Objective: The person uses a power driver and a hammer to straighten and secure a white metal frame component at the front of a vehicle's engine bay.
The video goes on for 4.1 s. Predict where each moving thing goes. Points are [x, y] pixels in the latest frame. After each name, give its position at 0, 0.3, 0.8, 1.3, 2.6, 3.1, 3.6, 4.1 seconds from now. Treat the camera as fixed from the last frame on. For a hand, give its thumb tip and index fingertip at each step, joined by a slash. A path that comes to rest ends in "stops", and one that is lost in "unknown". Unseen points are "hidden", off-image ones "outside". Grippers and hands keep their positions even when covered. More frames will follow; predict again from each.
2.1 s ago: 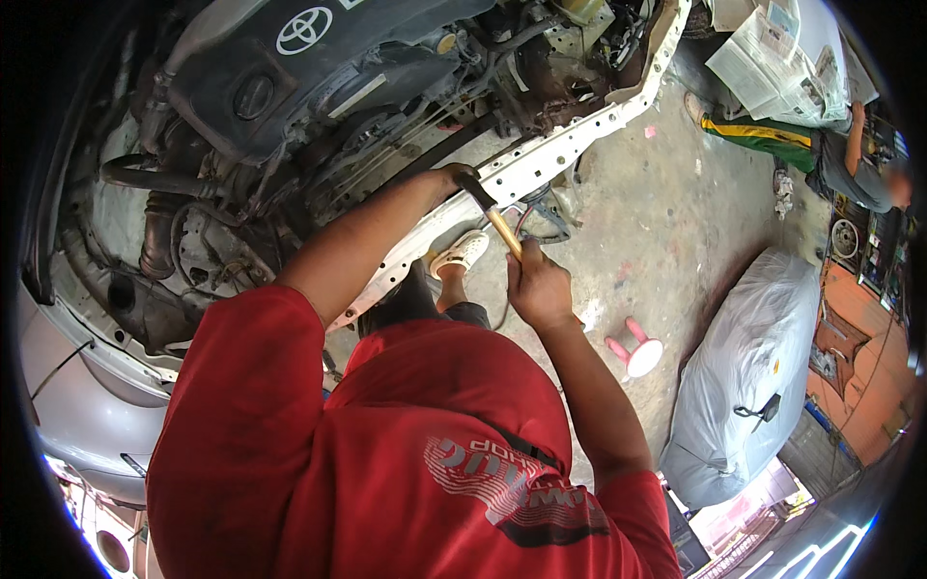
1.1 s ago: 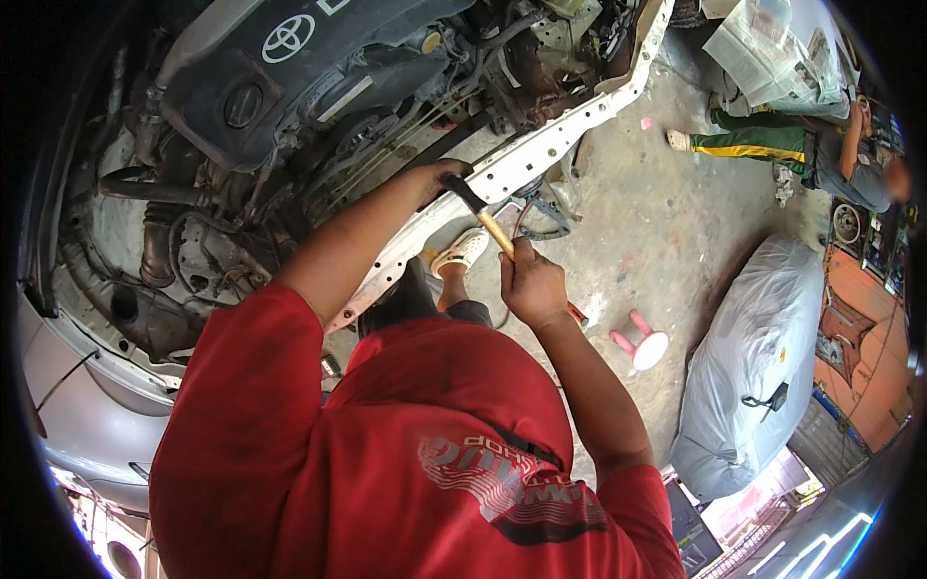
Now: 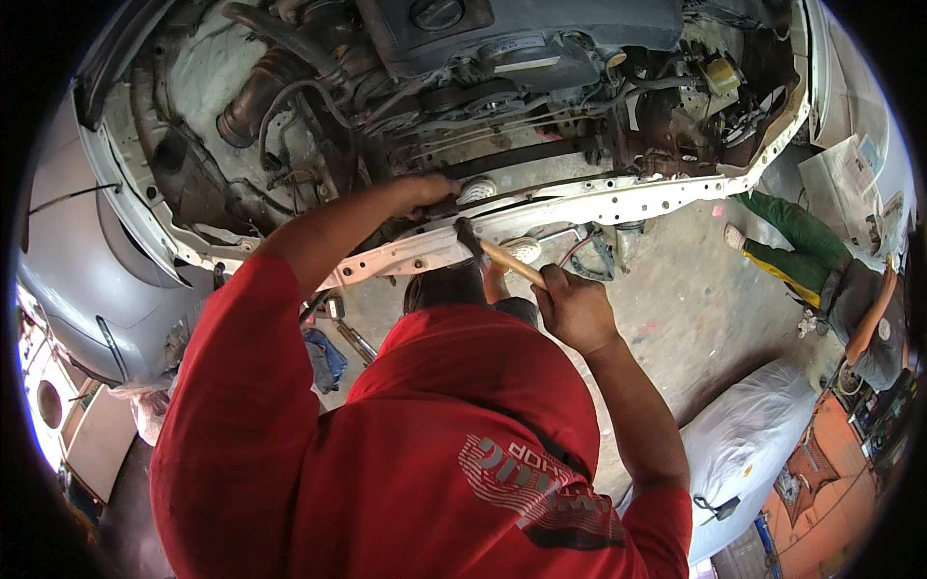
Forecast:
wooden-handled body hammer: [507, 259] [514, 263] [619, 321] [648, 345] [639, 360] [635, 354] [629, 382] [635, 381]
dark metal dolly block: [439, 207] [384, 209] [416, 345] [625, 356] [620, 374] [615, 368] [608, 393] hidden
left hand: [461, 192]/[455, 200] [424, 192]/[417, 186] [439, 327]/[431, 307] [567, 347]/[566, 322] [448, 235]/[442, 219] [493, 297]/[485, 279] [598, 229]/[581, 206] [583, 183]/[579, 177]
right hand: [538, 293]/[547, 279] [548, 291]/[558, 283] [596, 349]/[594, 335] [635, 354]/[624, 342] [626, 368]/[619, 371] [620, 359]/[614, 363] [612, 388]/[605, 388] [618, 399]/[616, 397]

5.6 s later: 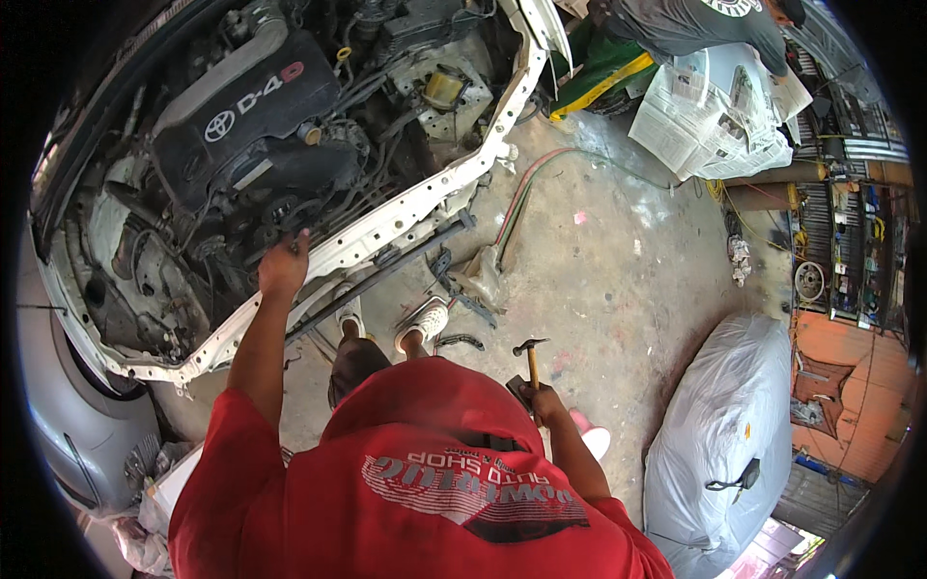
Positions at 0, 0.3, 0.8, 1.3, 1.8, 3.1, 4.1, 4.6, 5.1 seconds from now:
wooden-handled body hammer: [533, 371] [534, 370] [532, 363] [511, 377] [528, 383] [529, 365] [529, 373] [536, 340] [529, 371]
dark metal dolly block: [520, 392] [521, 393] [520, 387] [499, 397] [514, 404] [518, 385] [516, 397] [519, 368] [513, 390]
left hand: [310, 233]/[294, 241] [275, 230]/[265, 235] [290, 238]/[279, 254] [251, 183]/[246, 196] [283, 210]/[266, 233] [334, 187]/[327, 183] [486, 155]/[491, 162] [493, 137]/[498, 152] [485, 135]/[479, 138]
right hand: [521, 388]/[521, 390] [519, 388]/[520, 391] [518, 385]/[520, 385] [499, 393]/[500, 397] [515, 400]/[514, 406] [522, 384]/[524, 384] [515, 397]/[517, 399] [520, 366]/[526, 369] [515, 390]/[517, 395]

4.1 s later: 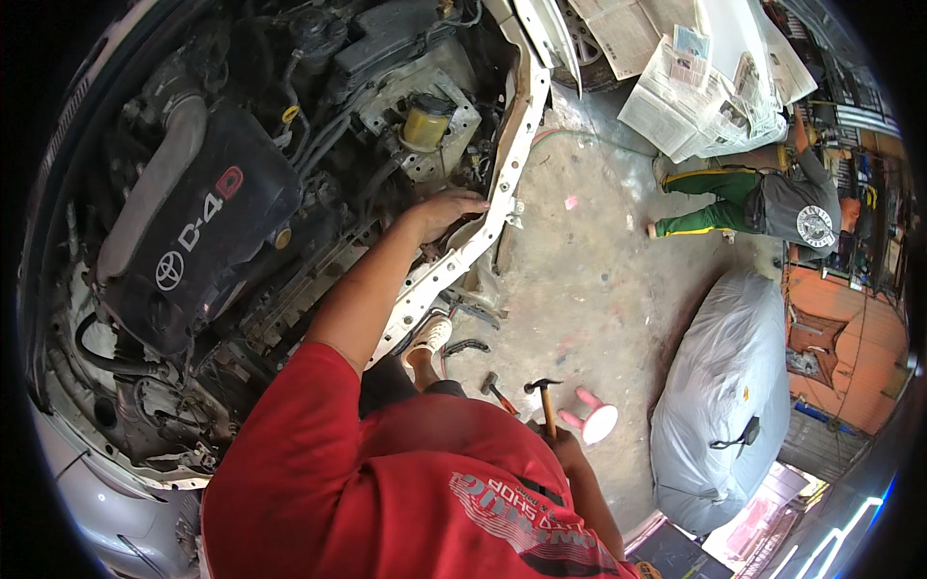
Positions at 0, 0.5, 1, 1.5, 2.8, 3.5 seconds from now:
wooden-handled body hammer: [547, 410] [552, 381] [547, 405] [555, 307] [469, 96] [511, 88]
dark metal dolly block: [537, 433] [538, 409] [534, 425] [513, 322] [459, 328] [459, 327]
left hand: [490, 210]/[492, 208] [494, 183]/[499, 194] [483, 177]/[475, 176] [519, 312]/[514, 285] [467, 343]/[472, 298] [467, 338]/[470, 294]
right hand: [537, 436]/[539, 432] [541, 411]/[544, 407] [536, 428]/[537, 427] [531, 339]/[527, 318] [521, 113]/[492, 88] [548, 86]/[529, 71]

